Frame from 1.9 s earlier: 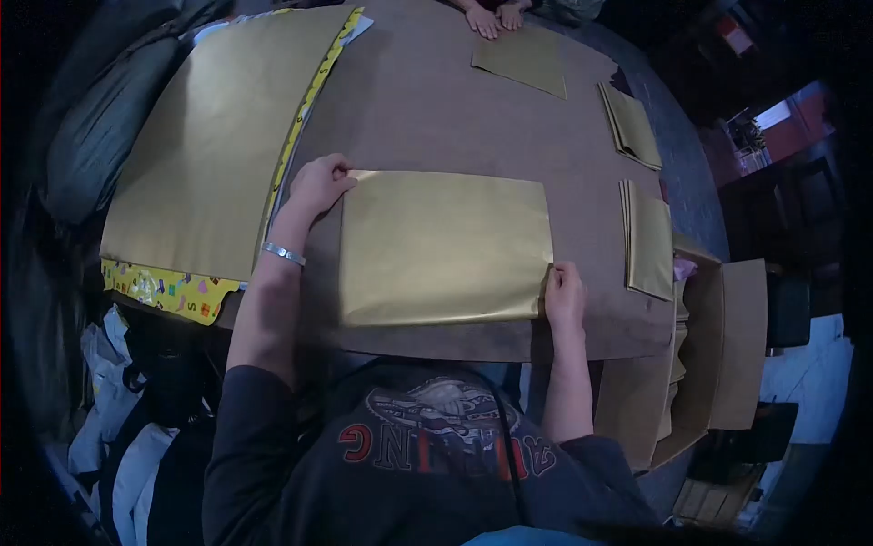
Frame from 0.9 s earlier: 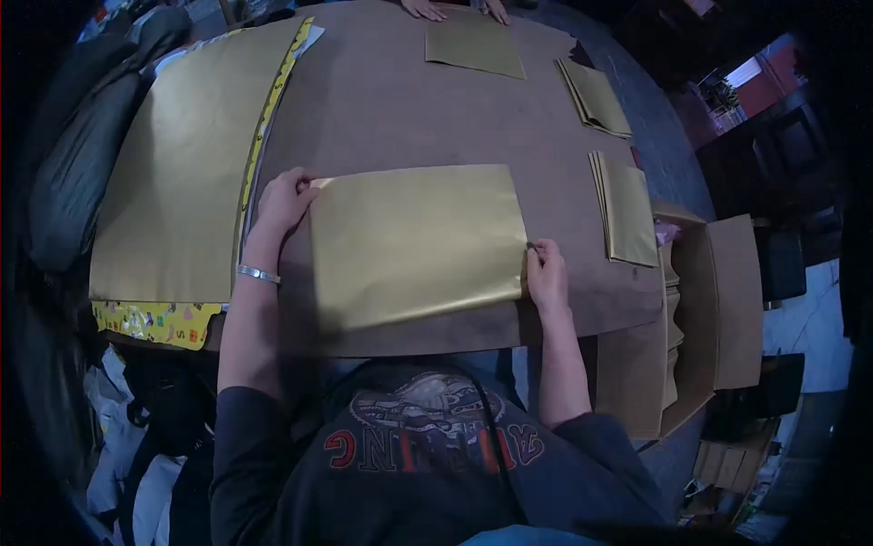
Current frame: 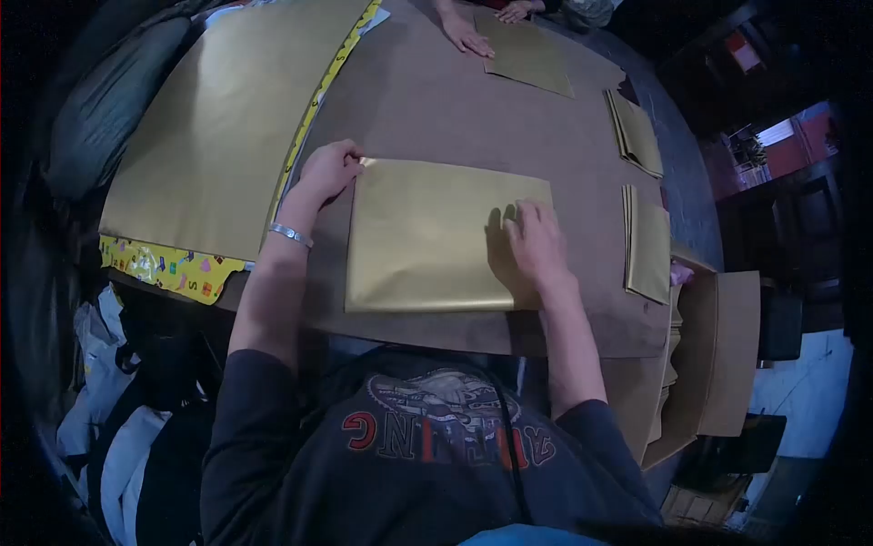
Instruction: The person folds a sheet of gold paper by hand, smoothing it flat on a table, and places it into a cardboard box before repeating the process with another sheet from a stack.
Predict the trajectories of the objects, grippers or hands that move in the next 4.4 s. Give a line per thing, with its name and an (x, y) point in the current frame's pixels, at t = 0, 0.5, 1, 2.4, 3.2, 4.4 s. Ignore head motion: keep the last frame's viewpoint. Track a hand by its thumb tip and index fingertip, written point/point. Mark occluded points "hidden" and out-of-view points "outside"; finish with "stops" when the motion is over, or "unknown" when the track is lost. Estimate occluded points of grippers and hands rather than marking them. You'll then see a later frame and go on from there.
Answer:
folded gold paper sheet: (449, 235) (451, 234) (450, 232) (467, 240) stops
left hand: (357, 169)/(356, 157) (391, 185)/(388, 171) (396, 212)/(388, 171) (467, 214)/(453, 168) stops
right hand: (510, 225)/(520, 204) (447, 210)/(461, 180) (447, 210)/(461, 179) (540, 229)/(558, 204) (557, 259)/(565, 252) (559, 250)/(558, 257)

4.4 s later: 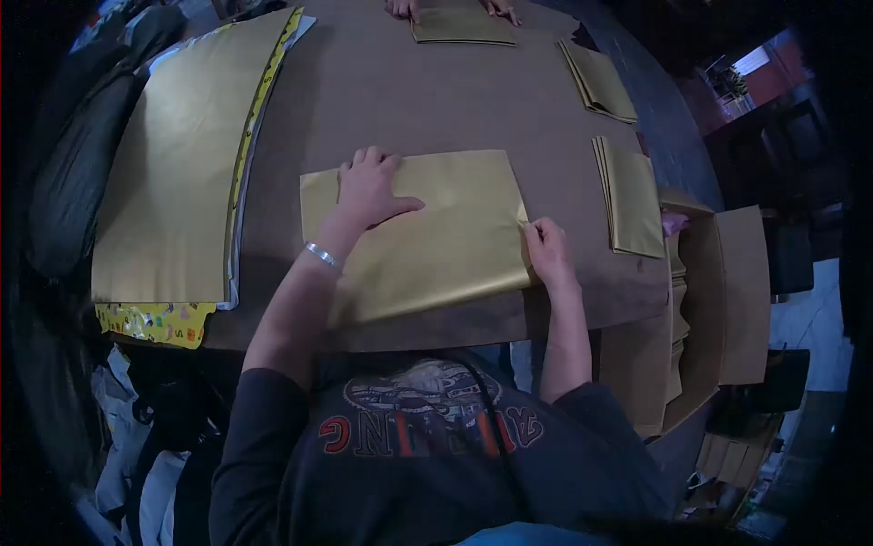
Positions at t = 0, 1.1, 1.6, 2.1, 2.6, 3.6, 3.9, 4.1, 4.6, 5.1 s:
left hand: (416, 204)/(395, 161) (421, 197)/(400, 159) (420, 197)/(399, 162) (400, 202)/(365, 158) (359, 212)/(324, 170) (493, 308)/(503, 265) (477, 334)/(491, 283) (431, 356)/(437, 301) (372, 369)/(371, 321) (364, 361)/(369, 318)
right hand: (527, 223)/(530, 231) (527, 218)/(535, 229) (468, 178)/(479, 160) (427, 182)/(443, 150) (443, 185)/(460, 153) (457, 185)/(469, 154) unknown

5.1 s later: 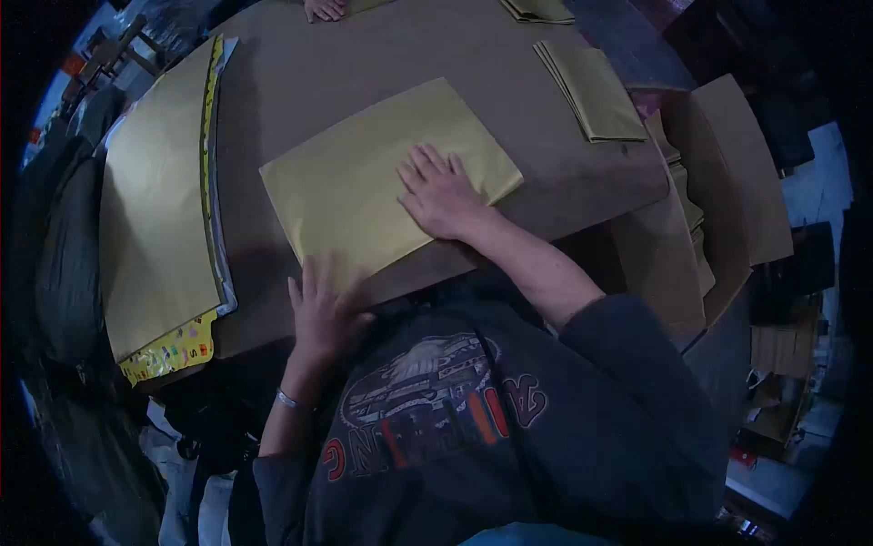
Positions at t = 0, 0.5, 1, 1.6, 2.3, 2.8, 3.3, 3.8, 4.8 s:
folded gold paper sheet: (389, 177) (381, 187) (375, 188) (375, 185) (378, 176) (376, 153) (384, 220) (406, 210) (401, 233)
left hand: (366, 319)/(357, 273) (422, 293)/(409, 243) (411, 304)/(375, 258) (332, 302)/(326, 288) (326, 294)/(328, 282) (284, 264)/(260, 249) (309, 209)/(303, 188) (316, 251)/(310, 215) (333, 286)/(334, 277)
right hand: (404, 198)/(405, 165) (484, 163)/(490, 134) (489, 160)/(491, 134) (358, 244)/(345, 214) (424, 234)/(418, 189) (387, 222)/(377, 204) (462, 227)/(442, 215) (482, 213)/(465, 197) (487, 241)/(467, 224)

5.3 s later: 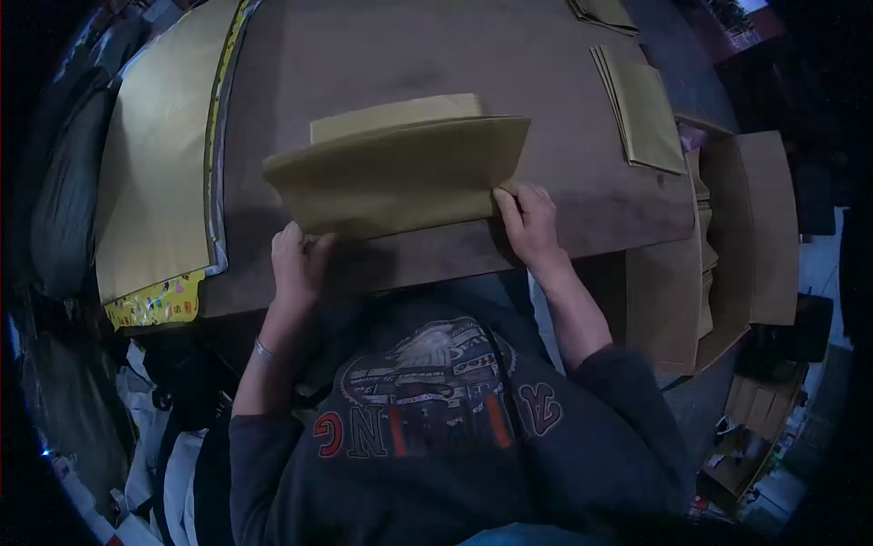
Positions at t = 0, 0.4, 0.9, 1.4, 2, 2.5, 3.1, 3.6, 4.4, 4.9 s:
folded gold paper sheet: (402, 177) (397, 164) (397, 161) (399, 157) (398, 163) (396, 165) stops
left hand: (330, 239)/(320, 218) (327, 220)/(306, 189) (321, 224)/(314, 206) (339, 119)/(336, 113) (335, 130)/(331, 124) (336, 131)/(330, 125) (428, 168)/(408, 127) (386, 175)/(372, 132) (461, 194)/(440, 151) (366, 232)/(353, 188)
right hand: (497, 195)/(502, 199) (485, 161)/(495, 167) (486, 159)/(498, 166) (487, 158)/(498, 166) (488, 160)/(502, 167) (414, 158)/(415, 122) (417, 156)/(421, 115) (395, 159)/(397, 122) (446, 131)/(452, 97) (404, 148)/(419, 106)

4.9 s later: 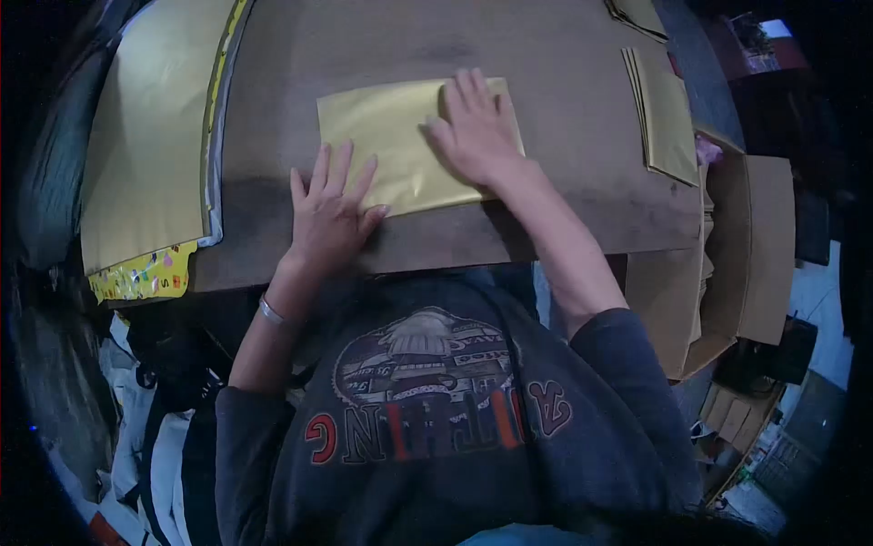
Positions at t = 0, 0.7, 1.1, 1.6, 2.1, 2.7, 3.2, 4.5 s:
folded gold paper sheet: (417, 146) (434, 138) (430, 142) (416, 151) (411, 155) (419, 150) (466, 140) (491, 104)
left hand: (380, 209)/(370, 161) (378, 210)/(372, 159) (376, 211)/(370, 161) (492, 253)/(488, 196) (375, 268)/(358, 218) (360, 264)/(351, 224) (345, 227)/(353, 207) (311, 173)/(301, 176)
right hand: (429, 124)/(449, 81) (426, 151)/(451, 102) (474, 148)/(493, 107) (479, 146)/(489, 113) (477, 148)/(486, 114) (482, 165)/(495, 129) (513, 202)/(506, 167) (522, 141)/(520, 129)

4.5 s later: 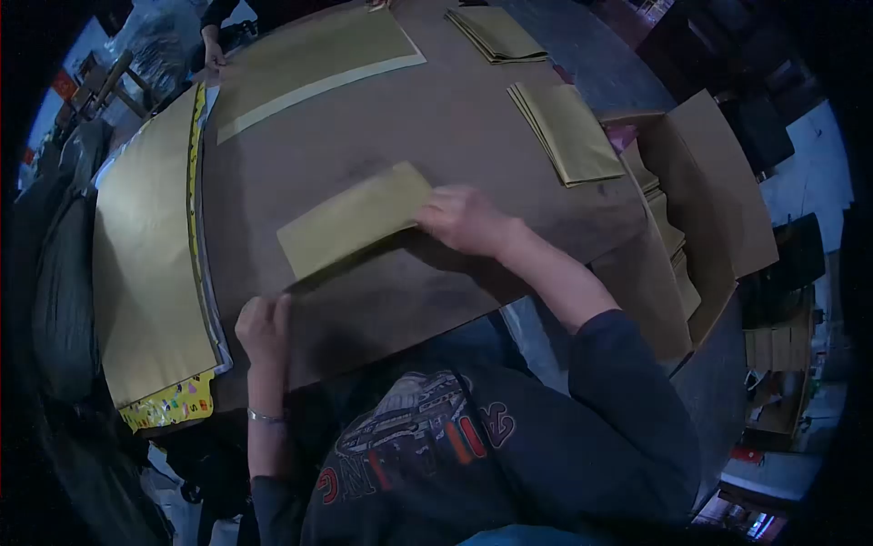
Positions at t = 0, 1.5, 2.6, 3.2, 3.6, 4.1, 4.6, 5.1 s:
folded gold paper sheet: (357, 225) (569, 128) (548, 130) (464, 191) stops
large gold paper sheet: (150, 248) (150, 248) (137, 299) (139, 316) (142, 317) (144, 319) (137, 318) (137, 320)
left hand: (285, 300)/(279, 304) (297, 309)/(290, 304) (209, 365)/(184, 346) (195, 355)/(189, 359) (211, 364)/(198, 359) (206, 358)/(201, 357) (194, 363)/(184, 349) (179, 358)/(180, 349)
right hand: (430, 223)/(424, 214) (551, 163)/(562, 155) (523, 147)/(536, 138) (243, 304)/(220, 297) (225, 319)/(204, 318) (227, 325)/(208, 321) (212, 333)/(189, 335) (212, 332)/(189, 330)

